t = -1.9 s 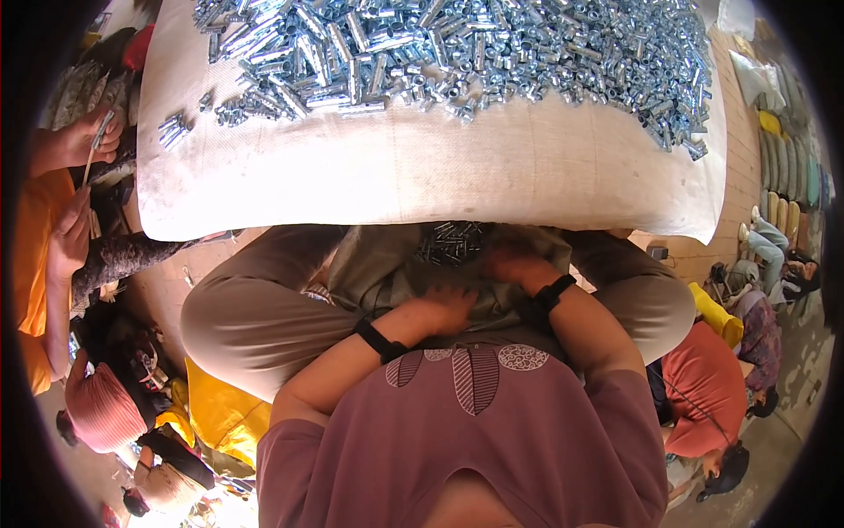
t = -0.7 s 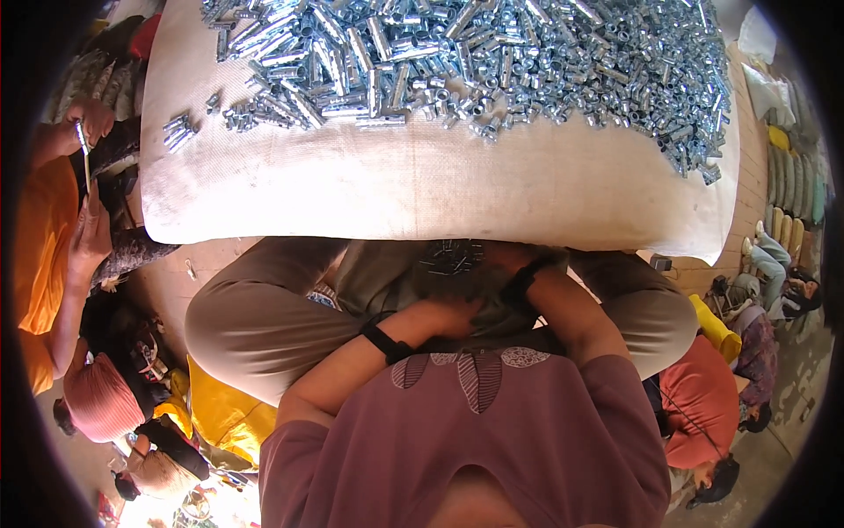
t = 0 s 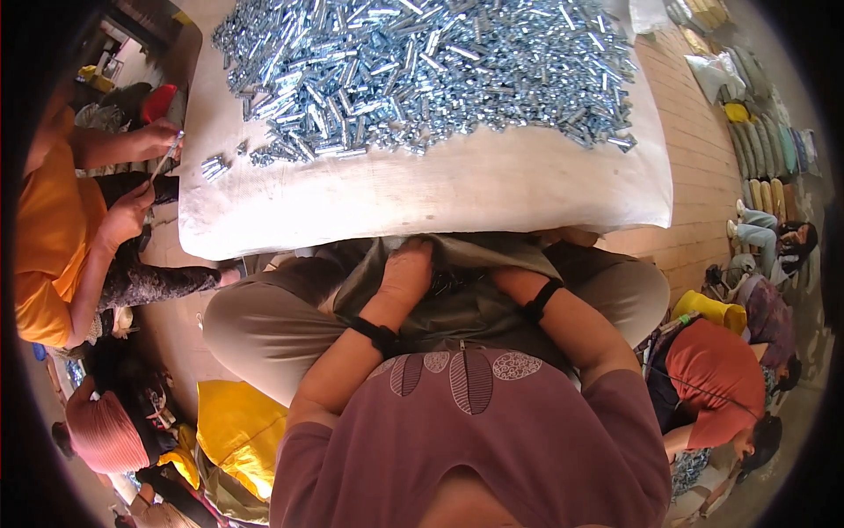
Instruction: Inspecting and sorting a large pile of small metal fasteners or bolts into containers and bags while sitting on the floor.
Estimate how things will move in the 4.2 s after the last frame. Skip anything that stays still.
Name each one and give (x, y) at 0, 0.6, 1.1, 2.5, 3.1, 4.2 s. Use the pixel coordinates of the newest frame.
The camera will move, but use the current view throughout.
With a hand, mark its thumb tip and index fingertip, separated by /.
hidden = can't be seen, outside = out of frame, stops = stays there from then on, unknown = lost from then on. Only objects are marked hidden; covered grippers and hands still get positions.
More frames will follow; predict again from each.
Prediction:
olive green woven sack: (446, 290) (435, 271) (436, 279) (436, 276) (431, 281) (431, 281)
left hand: (431, 262)/(428, 247) (438, 292)/(435, 286) (415, 266)/(418, 249) (437, 271)/(435, 244) (408, 160)/(406, 146) (420, 145)/(409, 143)
right hand: (438, 260)/(444, 251) (481, 317)/(488, 310) (478, 315)/(483, 310) (485, 300)/(494, 292) (454, 143)/(464, 133) (472, 137)/(479, 133)

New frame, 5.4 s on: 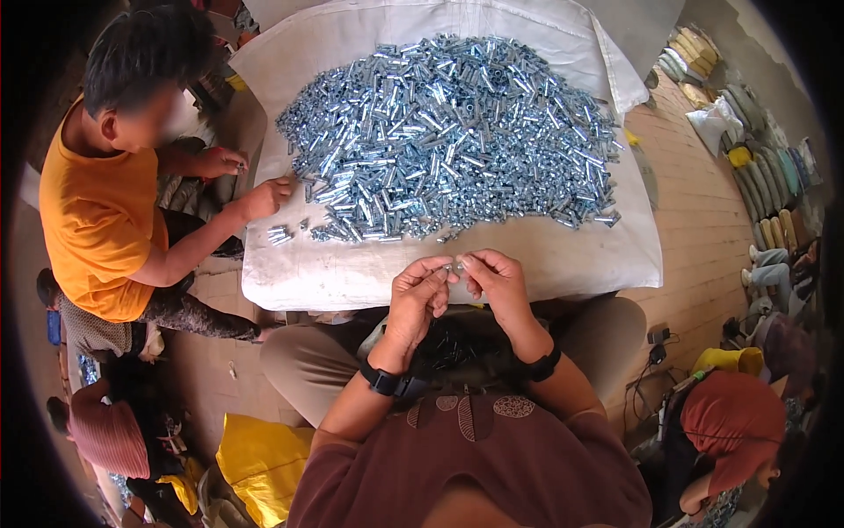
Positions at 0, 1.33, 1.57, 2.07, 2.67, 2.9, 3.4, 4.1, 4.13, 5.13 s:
silver metal anchor sleeve: hidden hidden hidden (463, 258) (466, 277) (471, 290) (462, 298) hidden hidden hidden
silver metal anchor sleeve: hidden hidden hidden hidden hidden hidden hidden (397, 237) (397, 237) (462, 275)
left hand: (441, 270)/(448, 261) (446, 209)/(442, 204) (446, 210)/(442, 204) (460, 266)/(459, 258) (461, 282)/(465, 277) (462, 289)/(467, 286) (450, 297)/(456, 294) (394, 243)/(390, 242) (395, 243)/(392, 243) (454, 282)/(459, 277)
right hand: (467, 260)/(460, 261) (483, 255)/(477, 255) (483, 253)/(477, 255) (477, 246)/(472, 251) (473, 268)/(475, 274) (474, 275)/(471, 283) (459, 277)/(455, 277) (451, 244)/(453, 238) (452, 243)/(454, 237) (472, 262)/(472, 271)

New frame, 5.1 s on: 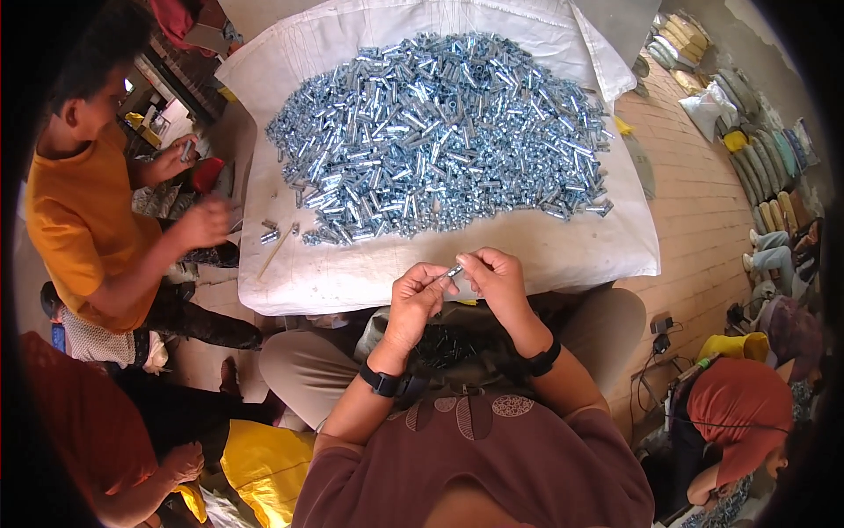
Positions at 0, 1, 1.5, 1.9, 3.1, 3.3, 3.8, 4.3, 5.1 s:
silver metal anchor sleeve: hidden hidden hidden hidden hidden hidden (425, 236) (454, 259) (453, 269)
left hand: (445, 280)/(450, 274) (439, 342)/(442, 332) (435, 306)/(431, 307) (440, 312)/(442, 318) (413, 209)/(403, 205) (414, 215)/(410, 210) (428, 240)/(426, 231) (441, 265)/(446, 259) (457, 276)/(459, 270)
right hand: (462, 259)/(462, 268) (451, 323)/(463, 328) (438, 306)/(437, 318) (466, 282)/(468, 274) (468, 233)/(474, 224) (474, 232)/(480, 225) (473, 233)/(471, 229) (471, 252)/(464, 256) (471, 253)/(466, 259)

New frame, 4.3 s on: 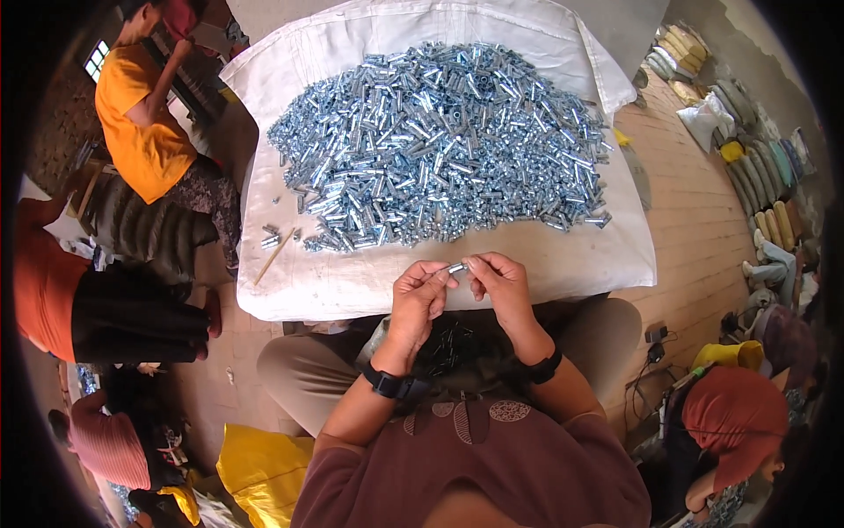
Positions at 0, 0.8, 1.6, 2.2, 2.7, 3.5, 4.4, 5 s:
silver metal anchor sleeve: (455, 268) (454, 277) (458, 286) hidden hidden hidden hidden hidden
silver metal anchor sleeve: hidden hidden hidden hidden hidden (422, 255) (460, 280) hidden
left hand: (442, 273)/(447, 268) (458, 285)/(460, 278) (456, 291)/(458, 287) (451, 274)/(449, 268) (428, 230)/(424, 227) (417, 262)/(418, 251) (455, 286)/(459, 281) (409, 256)/(400, 246)
right hand: (472, 262)/(465, 265) (473, 262)/(467, 268) (464, 275)/(477, 283) (469, 245)/(478, 246) (472, 243)/(477, 240) (480, 237)/(484, 234) (469, 273)/(473, 273) (464, 243)/(471, 236)

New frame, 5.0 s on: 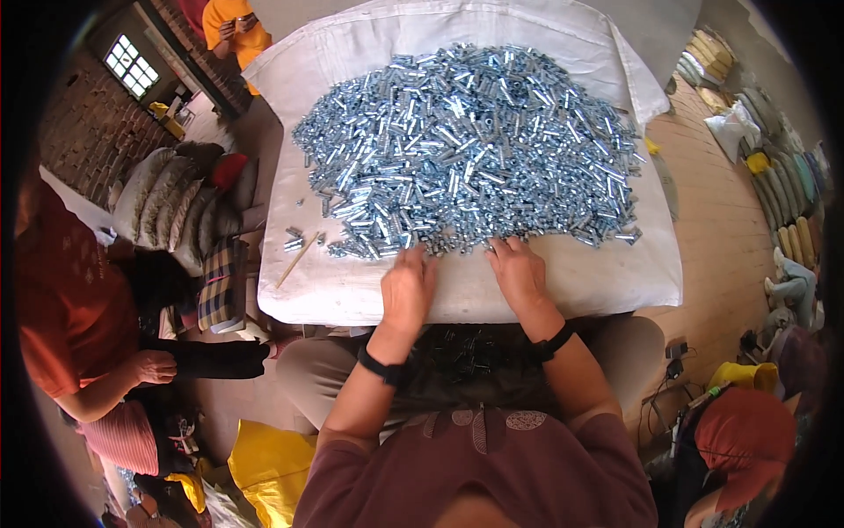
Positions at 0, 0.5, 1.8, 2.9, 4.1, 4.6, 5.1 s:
silver metal anchor sleeve: hidden (406, 242) (490, 293) hidden hidden hidden hidden
left hand: (435, 266)/(426, 256) (415, 251)/(403, 243) (483, 298)/(484, 296) (462, 218)/(459, 205) (496, 292)/(500, 290) (491, 292)/(492, 289) (477, 224)/(468, 218)
right hand: (491, 254)/(499, 248) (498, 250)/(501, 247) (500, 288)/(502, 286) (503, 250)/(506, 248) (514, 281)/(516, 291) (501, 286)/(508, 294) (494, 249)/(505, 248)

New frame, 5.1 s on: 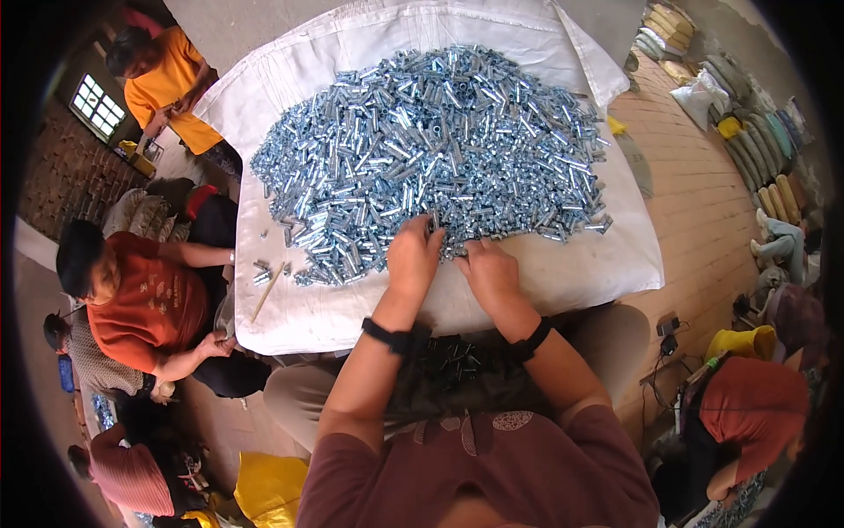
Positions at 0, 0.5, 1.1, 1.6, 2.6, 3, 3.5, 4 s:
silver metal anchor sleeve: (434, 222) (432, 267) (473, 296) (474, 299) hidden hidden hidden hidden
silver metal anchor sleeve: hidden hidden hidden hidden hidden (461, 286) (470, 293) (475, 298)
left hand: (441, 234)/(431, 229) (446, 266)/(438, 264) (467, 305)/(468, 300) (470, 308)/(473, 306) (445, 243)/(441, 232) (464, 291)/(460, 285) (473, 302)/(474, 294) (471, 306)/(475, 301)
right hand: (462, 257)/(473, 254) (480, 261)/(474, 255) (486, 287)/(473, 289) (479, 301)/(481, 293) (495, 254)/(498, 247) (485, 277)/(480, 269) (494, 281)/(488, 279) (482, 288)/(490, 292)

